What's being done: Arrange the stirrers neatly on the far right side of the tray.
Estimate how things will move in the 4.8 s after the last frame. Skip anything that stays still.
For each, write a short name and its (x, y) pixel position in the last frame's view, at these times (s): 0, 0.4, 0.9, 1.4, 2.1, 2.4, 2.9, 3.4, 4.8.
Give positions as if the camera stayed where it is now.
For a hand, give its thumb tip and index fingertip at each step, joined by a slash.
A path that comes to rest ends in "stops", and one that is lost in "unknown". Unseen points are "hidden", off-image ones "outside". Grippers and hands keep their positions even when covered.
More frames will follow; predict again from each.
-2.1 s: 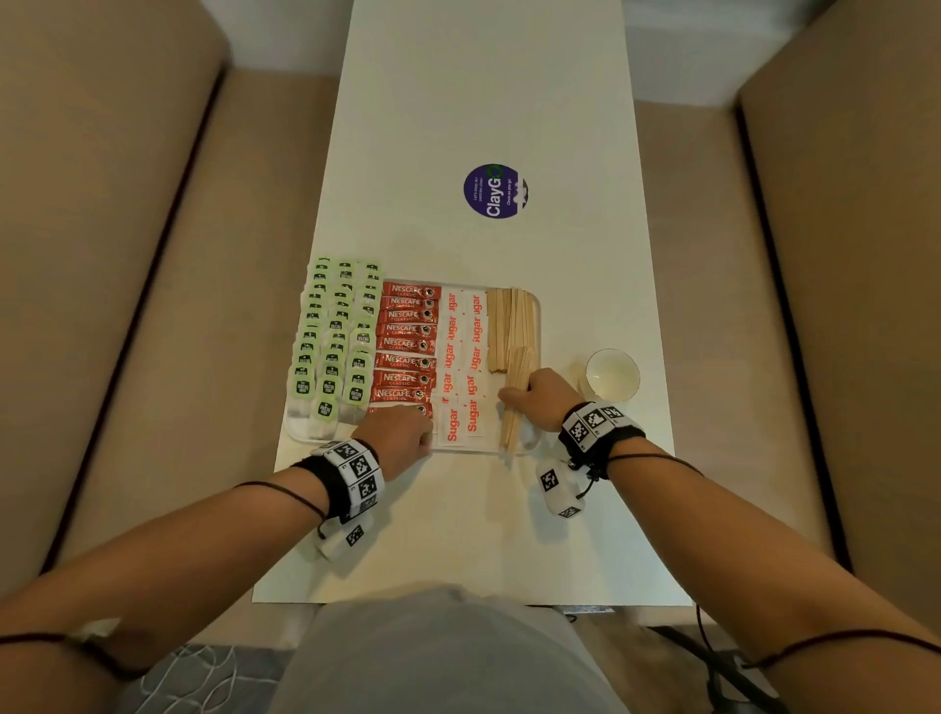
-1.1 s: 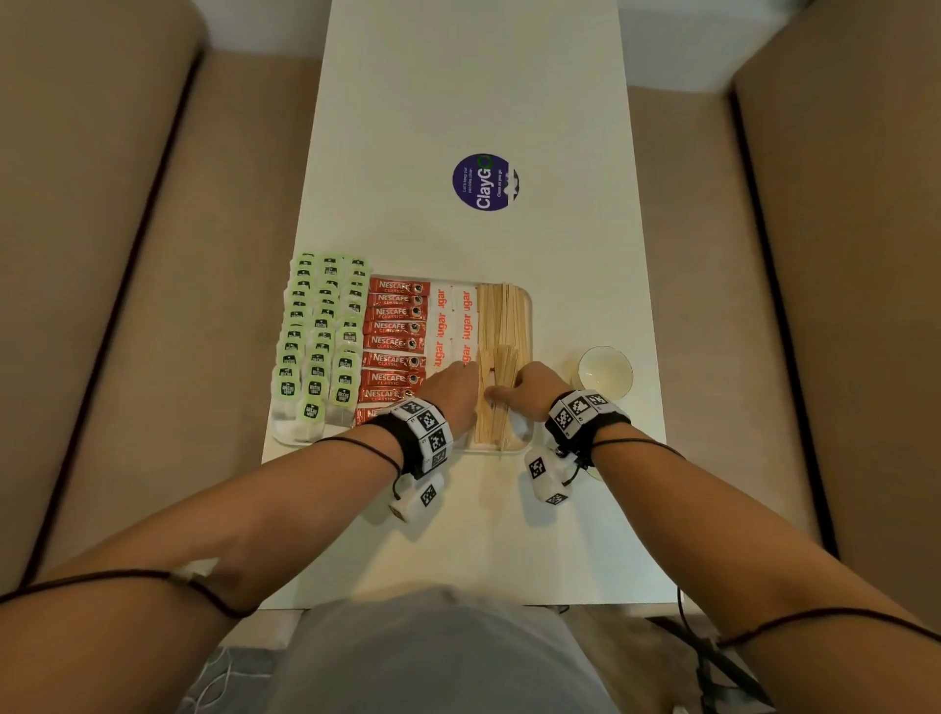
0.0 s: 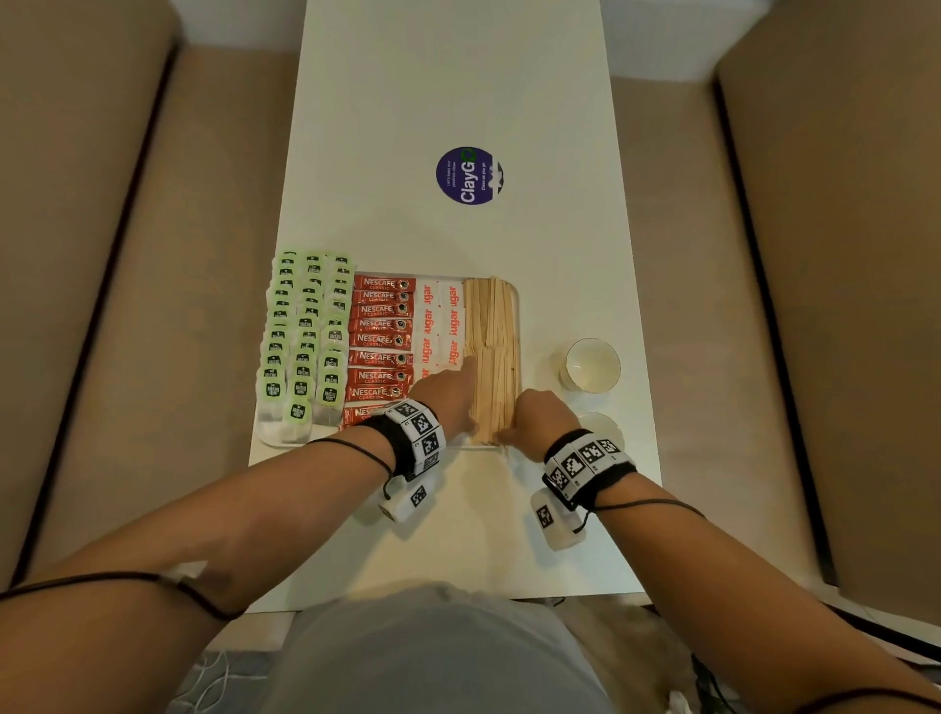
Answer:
left hand: (477, 425)/(470, 359) (481, 421)/(473, 350) (486, 419)/(476, 345) (482, 418)/(477, 347) (472, 426)/(475, 343) (475, 419)/(470, 340) (476, 414)/(468, 338) (477, 407)/(469, 340) (320, 355)/(308, 329)
right hand: (497, 435)/(516, 428) (509, 414)/(522, 418) (519, 409)/(522, 416) (522, 404)/(529, 407) (490, 423)/(490, 396) (496, 395)/(501, 361) (506, 378)/(498, 361) (483, 335)/(487, 321) (500, 378)/(511, 352)

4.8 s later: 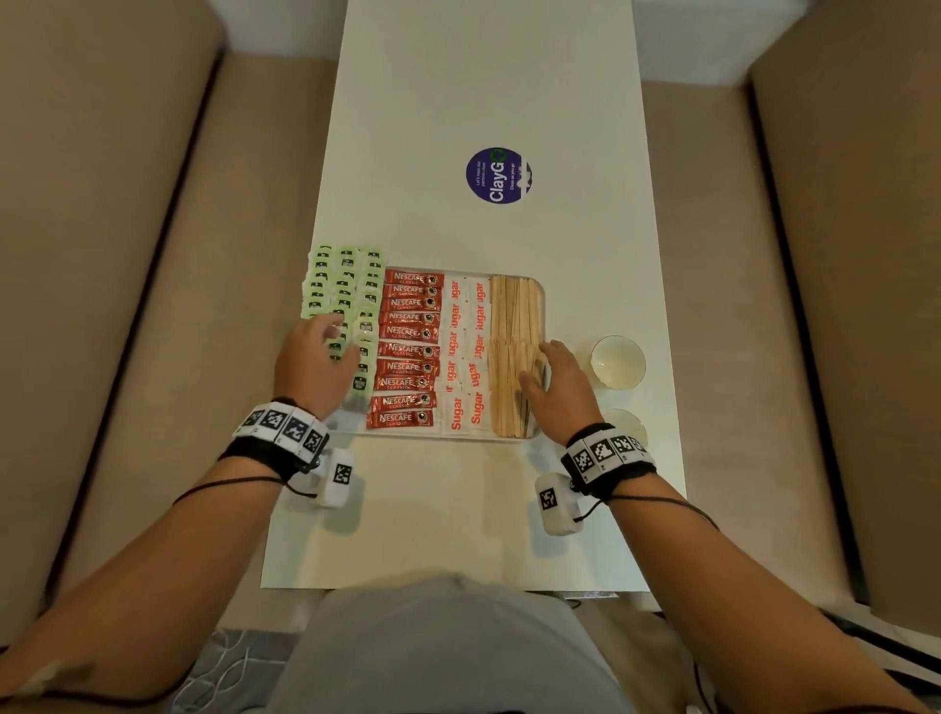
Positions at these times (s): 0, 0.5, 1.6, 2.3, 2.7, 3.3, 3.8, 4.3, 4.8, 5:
bunch of wooden stirrers: (512, 387) (515, 371) (514, 378) (508, 384) (515, 390) (515, 390) (515, 390) (519, 383) (530, 328) (532, 306)
white tray of tea, coffee and sugar packets: (419, 350) (419, 350) (419, 350) (419, 350) (419, 350) (420, 352) (418, 358) (417, 353) (418, 298) (422, 278)
left hand: (353, 344)/(342, 319) (330, 384)/(312, 355) (461, 386)/(470, 345) (384, 347)/(374, 313) (325, 375)/(281, 345) (330, 387)/(317, 387) (329, 387)/(311, 386) (327, 382)/(310, 377) (320, 331)/(306, 322) (321, 309)/(308, 298)
right hand: (526, 371)/(536, 347) (468, 392)/(470, 377) (469, 401)/(481, 378) (499, 376)/(519, 360) (521, 390)/(534, 383) (523, 392)/(531, 395) (506, 382)/(539, 379) (504, 375)/(530, 368) (516, 324)/(539, 316) (520, 304)/(542, 297)

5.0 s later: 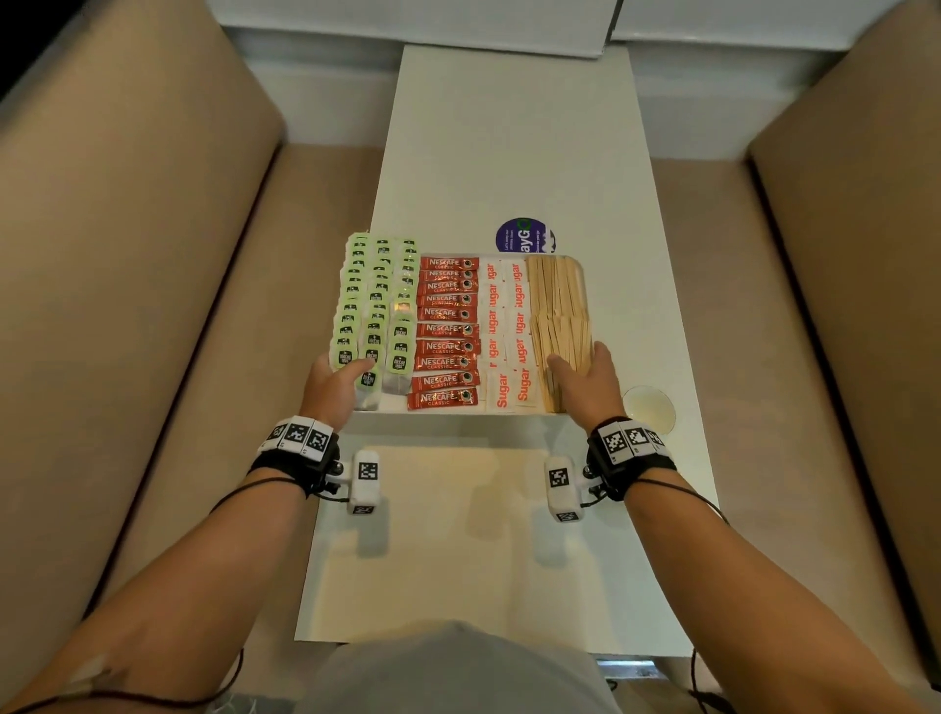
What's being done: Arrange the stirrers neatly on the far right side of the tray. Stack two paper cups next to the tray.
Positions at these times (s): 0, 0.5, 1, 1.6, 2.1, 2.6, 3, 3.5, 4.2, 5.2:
bunch of wooden stirrers: (563, 356) (558, 304) (541, 286) (536, 292) stops
white tray of tea, coffee and sugar packets: (459, 331) (463, 283) (455, 268) stops
white paper cup: (648, 411) (648, 411) (648, 411) (648, 411) (648, 411) (648, 411) (648, 411) (648, 411) (662, 403) (551, 363)
white paper cup: (649, 487) (649, 487) (649, 487) (649, 487) (649, 487) (649, 487) (649, 487) (649, 487) (649, 487) (624, 452)
left hand: (369, 359)/(356, 350) (379, 304)/(366, 299) (382, 282)/(367, 283) (385, 295)/(376, 292) (383, 335)/(373, 303) (378, 331)/(375, 308) (358, 376)/(341, 387) (484, 408)/(473, 392) (642, 440)/(617, 385) (567, 389)/(537, 339)
right hand: (551, 354)/(571, 348) (547, 299)/(568, 297) (530, 281)/(550, 283) (527, 282)/(548, 303) (522, 343)/(556, 330) (523, 340)/(549, 329) (566, 324)/(578, 306) (643, 376)/(645, 369) (684, 407)/(681, 420) (625, 482)/(610, 423)

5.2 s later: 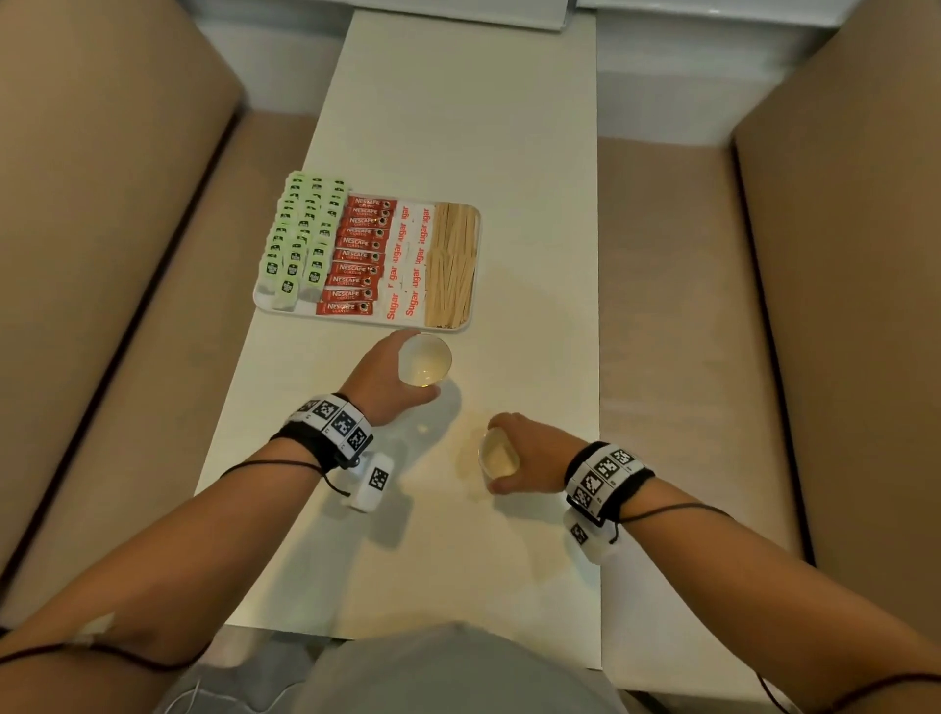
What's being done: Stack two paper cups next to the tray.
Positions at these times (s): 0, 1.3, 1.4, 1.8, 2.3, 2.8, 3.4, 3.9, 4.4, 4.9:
white paper cup: (425, 361) (496, 237) (499, 244) (504, 232) (504, 208) stops
white paper cup: (500, 455) (477, 343) (477, 343) (477, 343) (477, 343) (477, 343) (479, 340) (500, 263) (498, 249) (499, 246)
left hand: (439, 388)/(418, 335) (492, 265)/(496, 224) (494, 270)/(497, 232) (491, 245)/(490, 213) (491, 221)/(489, 190) (446, 303)/(465, 269) (469, 363)/(469, 315) (488, 282)/(484, 240) (492, 268)/(495, 235) (489, 264)/(494, 229)
right hand: (488, 487)/(491, 425) (502, 264)/(506, 230) (501, 265)/(507, 237) (500, 257)/(513, 227) (503, 230)/(517, 204) (501, 312)/(504, 289) (497, 356)/(490, 327) (509, 283)/(512, 247) (503, 266)/(509, 238) (508, 263)/(511, 234)

